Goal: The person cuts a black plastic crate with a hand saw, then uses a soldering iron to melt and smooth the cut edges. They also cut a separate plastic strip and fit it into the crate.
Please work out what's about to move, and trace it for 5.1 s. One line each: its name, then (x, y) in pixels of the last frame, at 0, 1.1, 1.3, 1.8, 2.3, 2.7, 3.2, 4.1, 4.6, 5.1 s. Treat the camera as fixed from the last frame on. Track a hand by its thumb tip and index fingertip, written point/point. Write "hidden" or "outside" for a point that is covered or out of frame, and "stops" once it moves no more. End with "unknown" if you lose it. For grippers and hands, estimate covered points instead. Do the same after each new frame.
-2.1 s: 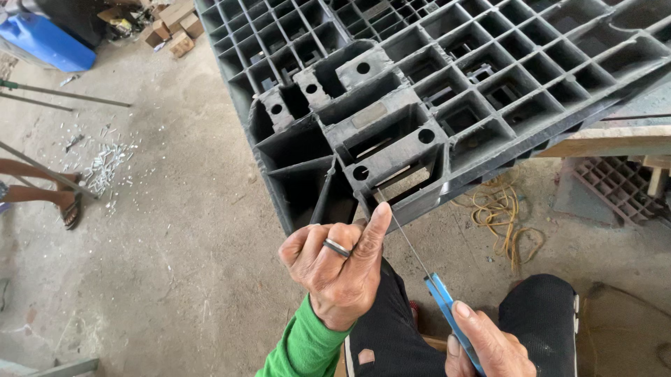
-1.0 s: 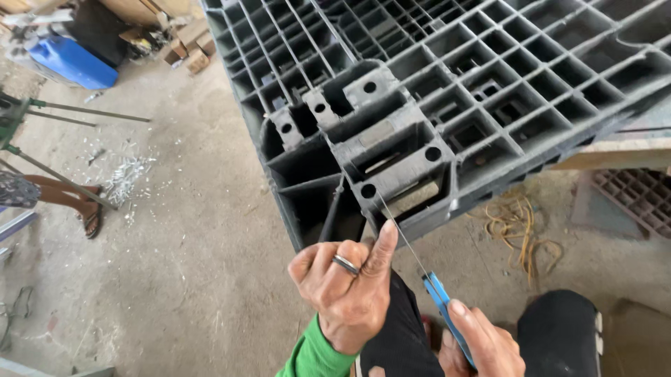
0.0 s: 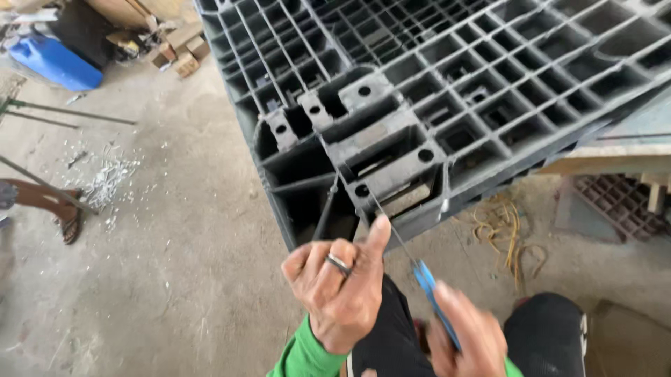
hand saw with blue handle: (424, 274) (431, 290) (421, 263) (431, 274) (427, 272) (406, 215) (423, 277) (435, 294) (389, 279) (385, 288)
left hand: (365, 226)/(375, 199) (377, 232)/(369, 232) (377, 234)/(371, 239) (370, 225)/(363, 228) (371, 224)/(365, 232) (367, 238)/(366, 230) (363, 228)/(361, 230) (280, 224)/(284, 219) (331, 227)/(313, 217) (331, 219)/(318, 200)
right hand: (433, 303)/(441, 280) (432, 301)/(440, 277) (435, 310)/(445, 287) (447, 327)/(455, 302) (425, 281)/(431, 256) (419, 277)/(424, 250) (418, 280)/(427, 258) (449, 338)/(468, 296) (405, 325)/(418, 289) (407, 329)/(416, 298)

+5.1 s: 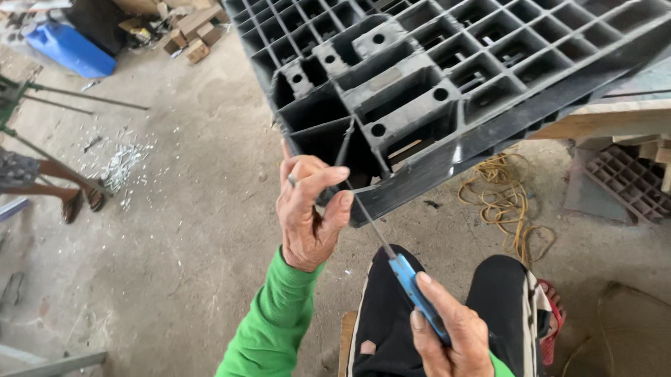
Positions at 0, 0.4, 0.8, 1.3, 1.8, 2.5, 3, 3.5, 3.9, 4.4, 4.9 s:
hand saw with blue handle: (401, 267) (417, 265) (408, 260) (379, 221) (404, 282) (381, 221) (405, 275) (379, 226) (398, 274) (472, 315) (441, 268)
left hand: (353, 190)/(342, 170) (361, 191)/(372, 171) (355, 195)/(365, 173) (320, 202)/(321, 198) (321, 184)/(325, 187) (323, 189)/(323, 193) (319, 191)/(322, 194) (325, 188)/(328, 189) (317, 176)/(321, 182) (321, 197)/(320, 181) (301, 173)/(308, 154)
right hand: (421, 308)/(432, 276) (435, 308)/(444, 276) (424, 293)/(432, 261) (396, 281)/(404, 242) (408, 294)/(416, 263) (393, 274)/(397, 234) (408, 286)/(417, 256) (387, 269)/(396, 238) (395, 278)/(403, 245) (484, 372)/(493, 313) (473, 326)/(463, 262)

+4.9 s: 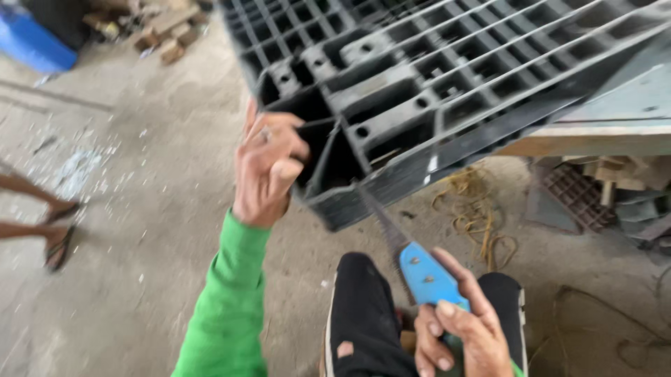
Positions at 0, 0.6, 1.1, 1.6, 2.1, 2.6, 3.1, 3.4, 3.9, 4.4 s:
hand saw with blue handle: (416, 262) (428, 291) (450, 292) (422, 248) (441, 266) (449, 309) (425, 271) (424, 280) (410, 264) (403, 251)
left hand: (292, 167)/(297, 158) (298, 194)/(316, 205) (377, 120)/(356, 82) (367, 113)/(359, 85) (367, 105)/(353, 98) (360, 121)/(351, 115) (367, 100)/(358, 97) (358, 101)/(349, 96) (366, 106)/(357, 102) (362, 94)/(356, 91)
right hand: (445, 311)/(435, 257) (464, 333)/(450, 291) (482, 348)/(477, 306) (440, 291)/(442, 251) (454, 300)/(452, 272) (464, 324)/(465, 304) (437, 305)/(432, 273) (442, 314)/(435, 284) (431, 304)/(432, 274) (423, 303)/(423, 271)

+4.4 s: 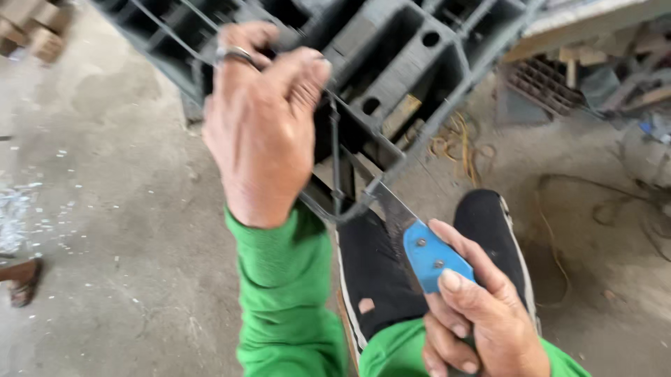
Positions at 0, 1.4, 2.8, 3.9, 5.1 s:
hand saw with blue handle: (421, 242) (448, 217) (457, 219) (435, 218) (454, 234)
left hand: (329, 76)/(317, 71) (317, 84)/(308, 78) (326, 86)/(310, 71) (369, 112)/(343, 108) (367, 119)/(339, 108)
right hand: (467, 302)/(449, 256) (529, 269)/(462, 234) (517, 259)/(454, 226) (475, 283)/(441, 232) (498, 279)/(448, 239)

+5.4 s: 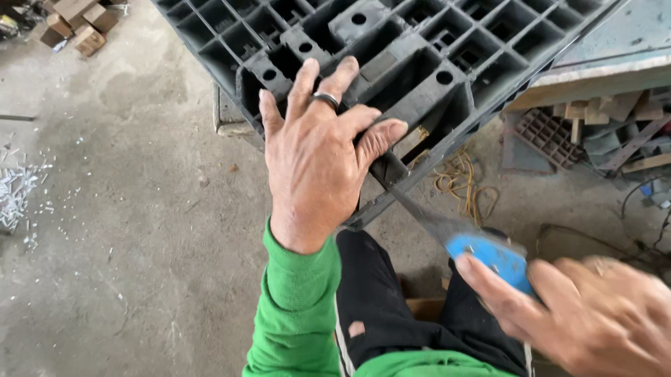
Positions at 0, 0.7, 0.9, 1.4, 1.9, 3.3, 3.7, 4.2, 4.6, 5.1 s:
hand saw with blue handle: (469, 249) (456, 214) (487, 227) (464, 206) (497, 202) (495, 176) (456, 183) (536, 176) (483, 167) (487, 180)
left hand: (401, 122)/(372, 110) (397, 117)/(376, 107) (403, 117)/(378, 105) (420, 108)/(397, 99) (406, 115)/(385, 107) (422, 106)/(402, 109) (415, 115)/(394, 115) (408, 102)/(392, 101) (416, 105)/(395, 106) (408, 105)/(393, 99)
right hand: (493, 290)/(443, 238) (514, 273)/(459, 234) (522, 274)/(469, 231) (518, 250)/(458, 213) (522, 240)/(460, 213) (541, 194)/(491, 187) (544, 194)/(490, 190) (545, 188)/(499, 177) (542, 193)/(494, 183) (540, 202)/(488, 193)

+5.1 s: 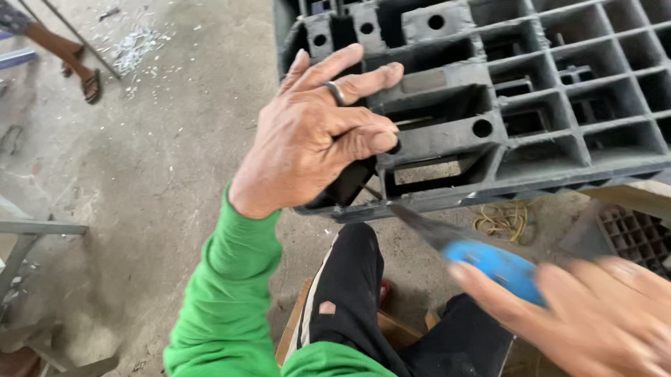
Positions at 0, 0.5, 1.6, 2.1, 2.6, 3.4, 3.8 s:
hand saw with blue handle: (465, 258) (475, 262) (397, 276) (391, 270) (340, 275) (373, 243) (340, 225)
left hand: (396, 148)/(394, 134) (390, 142)/(388, 133) (372, 134)/(373, 107) (363, 115)/(368, 97) (359, 111)/(366, 98) (350, 103)/(361, 101) (362, 103)/(367, 107)
right hand: (506, 311)/(455, 271) (515, 328)/(461, 285) (397, 373)/(390, 314) outside/(369, 324) (336, 347)/(334, 275) (355, 350)/(352, 277) (324, 309)/(330, 227)

